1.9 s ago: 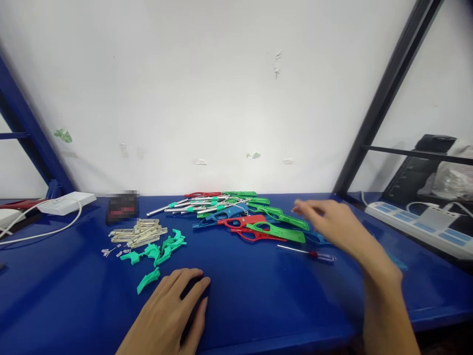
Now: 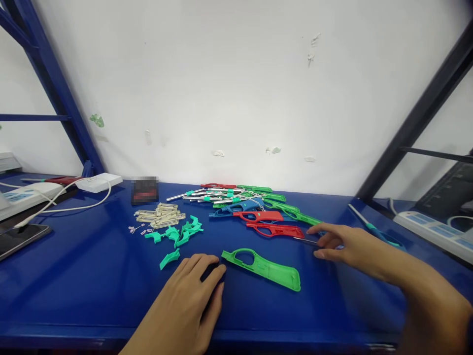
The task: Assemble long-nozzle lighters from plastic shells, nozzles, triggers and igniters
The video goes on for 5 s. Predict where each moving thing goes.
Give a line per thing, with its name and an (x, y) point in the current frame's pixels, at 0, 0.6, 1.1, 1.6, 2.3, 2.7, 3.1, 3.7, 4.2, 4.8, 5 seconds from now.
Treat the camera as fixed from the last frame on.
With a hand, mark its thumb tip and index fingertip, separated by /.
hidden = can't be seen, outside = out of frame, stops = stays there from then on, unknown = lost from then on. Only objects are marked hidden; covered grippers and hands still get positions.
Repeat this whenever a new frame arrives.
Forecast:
green plastic lighter shell half (cover): (265, 268) (265, 268) (263, 263) (247, 244) (240, 240) (240, 241) stops
green plastic lighter shell half (ribbed base): (302, 217) (303, 217) (292, 210) (271, 211) (275, 241) (269, 250) (264, 281) (261, 276) (263, 274) stops
left hand: (215, 280)/(229, 271) (215, 282)/(231, 264) (225, 297)/(246, 261) (229, 294)/(232, 252) (228, 292)/(228, 250) (222, 287)/(228, 251) (223, 290)/(227, 287) (220, 289)/(227, 290) stops
right hand: (316, 252)/(305, 236) (303, 231)/(299, 220) (303, 232)/(301, 222) (300, 223)/(287, 223) (314, 248)/(299, 247) (311, 257)/(294, 255) (299, 294)/(284, 285) (291, 298)/(277, 282) (300, 293)/(281, 265) (251, 219)/(245, 213) (229, 199)/(227, 189)

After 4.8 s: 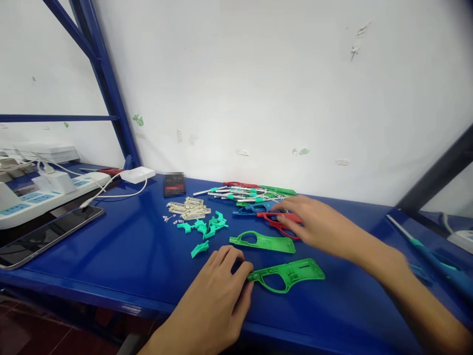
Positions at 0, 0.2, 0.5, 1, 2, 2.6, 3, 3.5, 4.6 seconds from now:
metal nozzle with teal collar and wires: hidden hidden hidden hidden (376, 196) (302, 232) (269, 208) (261, 207) (266, 217)
left hand: (246, 282)/(252, 284) (245, 282)/(251, 284) (246, 286)/(251, 282) (246, 285)/(252, 281) (248, 277)/(262, 278) (316, 258)/(307, 262) (289, 233)/(286, 235) (286, 232)/(281, 233) (270, 215)/(268, 212)
right hand: (277, 219)/(270, 213) (252, 198)/(250, 188) (242, 197)/(241, 188) (245, 197)/(243, 190) (379, 181)/(378, 173) (302, 218)/(291, 204) (282, 232)/(264, 227) (276, 229)/(264, 253) (295, 224)/(292, 248)

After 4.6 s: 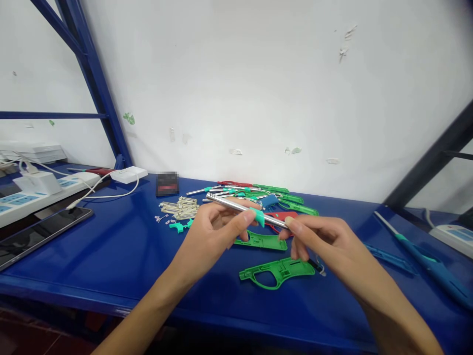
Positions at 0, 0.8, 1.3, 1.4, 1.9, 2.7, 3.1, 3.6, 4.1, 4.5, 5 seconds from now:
metal nozzle with teal collar and wires: (256, 215) (274, 219) (252, 256) (249, 255) (229, 256) (222, 278) (228, 278) (227, 278) (229, 275) (229, 270) (230, 269)
left hand: (259, 212)/(259, 210) (243, 210)/(244, 214) (260, 267)/(275, 257) (256, 262)/(269, 261) (233, 260)/(240, 263) (221, 285)/(227, 285) (241, 280)/(239, 282) (236, 273)/(232, 285) (234, 270)/(240, 283) (234, 266)/(239, 278) (240, 265)/(246, 272)
right hand: (284, 221)/(282, 245) (301, 222)/(315, 253) (275, 243)/(277, 259) (273, 248)/(274, 261) (273, 261)/(271, 262) (269, 265)/(268, 272) (268, 265)/(267, 273) (267, 269)/(264, 267) (278, 279)/(271, 264) (286, 276)/(280, 264) (286, 282)/(284, 271)

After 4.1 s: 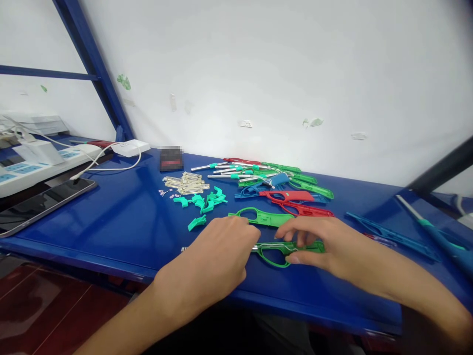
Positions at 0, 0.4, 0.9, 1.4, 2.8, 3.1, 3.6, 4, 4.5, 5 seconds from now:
metal nozzle with teal collar and wires: (234, 249) (234, 245) stops
left hand: (239, 244)/(246, 257) (239, 241)/(244, 252) (246, 241)/(252, 248) (255, 241)/(255, 252) (259, 241)/(262, 253) stops
right hand: (285, 255)/(277, 241) (294, 253)/(287, 241) (293, 259)/(291, 248) (293, 261)/(290, 245) (295, 249)/(285, 247) (293, 248)/(285, 250) (293, 245)/(284, 251) stops

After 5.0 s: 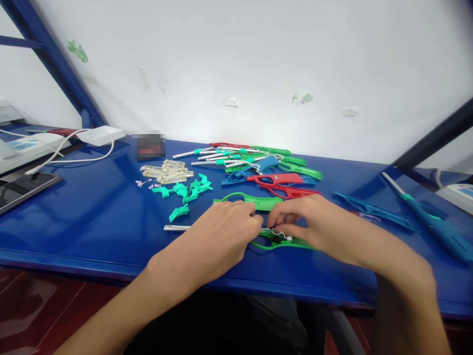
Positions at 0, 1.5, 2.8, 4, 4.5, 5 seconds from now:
green plastic lighter shell half (ribbed base): (279, 238) (279, 238) (279, 238) (276, 250) (271, 249) (270, 250)
metal nozzle with teal collar and wires: (220, 230) hidden (218, 233) (218, 238) (213, 242) (213, 242)
left hand: (245, 226)/(248, 239) (249, 230)/(251, 240) (247, 229)/(251, 238) (239, 238)/(248, 245) (239, 240)/(248, 245) (245, 241)/(248, 247)
right hand: (277, 227)/(270, 234) (267, 232)/(262, 238) (268, 229)/(265, 239) (275, 239)/(264, 250) (295, 274)/(262, 249) (298, 277)/(261, 252)

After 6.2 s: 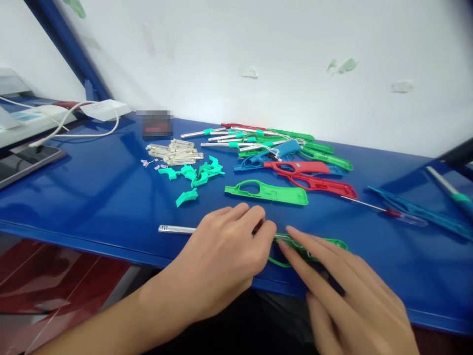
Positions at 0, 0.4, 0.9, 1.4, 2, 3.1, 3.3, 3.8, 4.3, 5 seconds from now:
left hand: (255, 234)/(264, 244) (253, 237)/(265, 244) (256, 236)/(265, 243) (256, 236)/(264, 244) (257, 235)/(264, 244) (256, 236)/(265, 241) (259, 239)/(270, 238) stops

